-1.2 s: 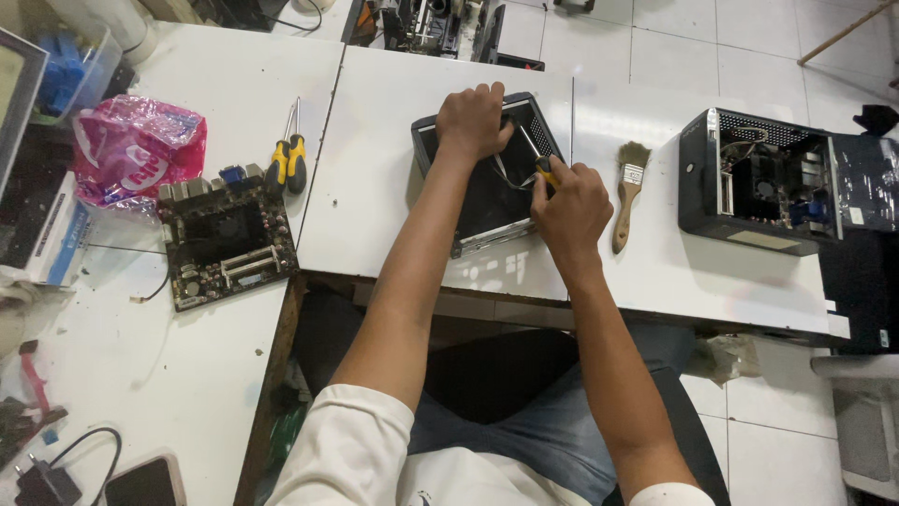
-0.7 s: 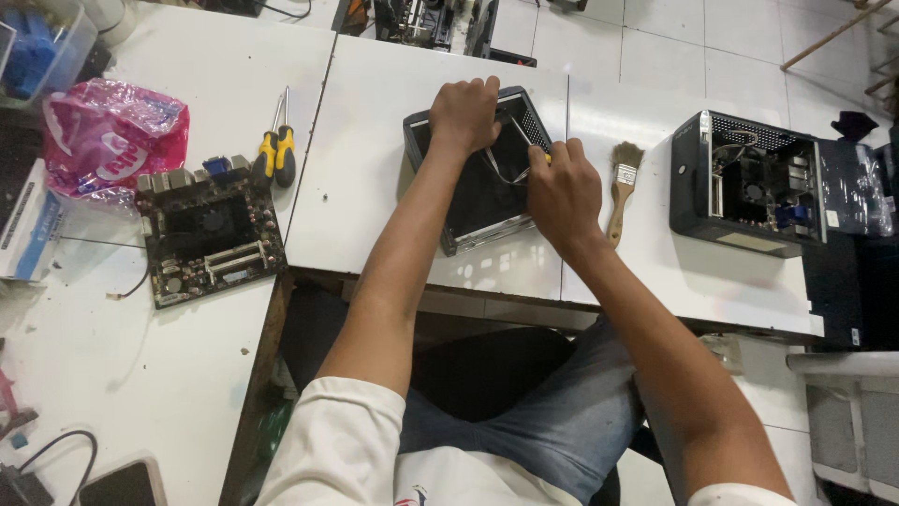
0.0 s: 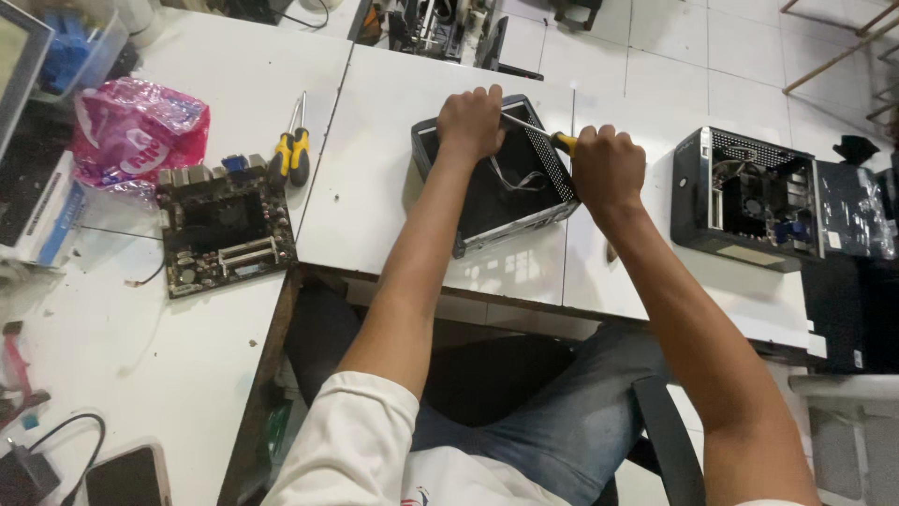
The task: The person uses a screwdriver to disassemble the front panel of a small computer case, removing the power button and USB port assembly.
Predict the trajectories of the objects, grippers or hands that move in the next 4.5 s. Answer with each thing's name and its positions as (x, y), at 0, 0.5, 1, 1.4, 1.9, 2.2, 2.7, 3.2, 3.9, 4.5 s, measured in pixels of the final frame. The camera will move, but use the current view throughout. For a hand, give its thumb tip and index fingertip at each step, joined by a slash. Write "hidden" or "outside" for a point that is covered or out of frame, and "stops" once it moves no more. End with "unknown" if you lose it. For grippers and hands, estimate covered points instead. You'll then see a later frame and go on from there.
yellow and black screwdriver: (553, 138) (555, 156) (550, 156) (547, 158) (538, 161) (537, 158) (550, 155) (536, 154) (533, 157) (540, 148)
right hand: (595, 146)/(594, 151) (561, 170)/(575, 163) (553, 171)/(563, 164) (547, 174)/(561, 162) (536, 181)/(558, 178) (537, 170)/(552, 171) (552, 165)/(581, 153) (544, 159)/(550, 160) (531, 166)/(543, 165) (540, 149)/(553, 166)

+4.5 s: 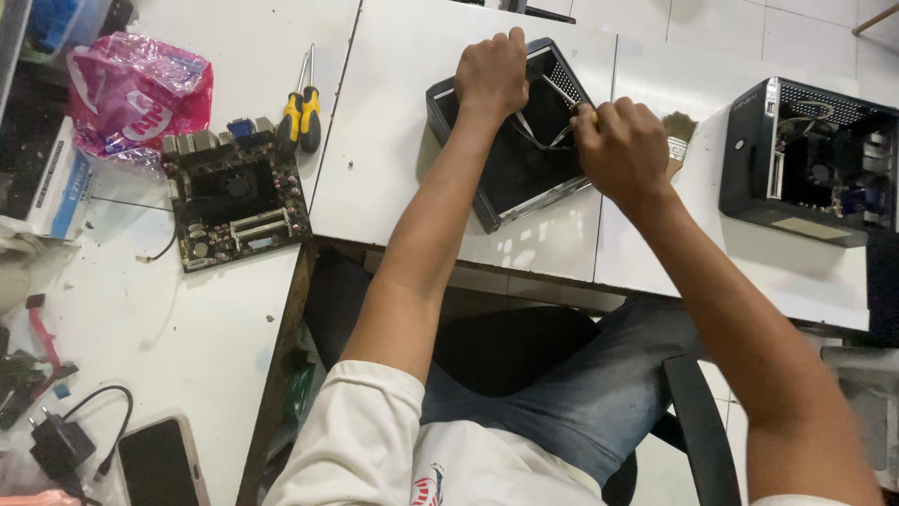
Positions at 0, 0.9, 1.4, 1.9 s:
right hand: (577, 109)/(591, 129) (593, 138)/(613, 125) (610, 117)/(612, 118) (598, 135)/(615, 125)

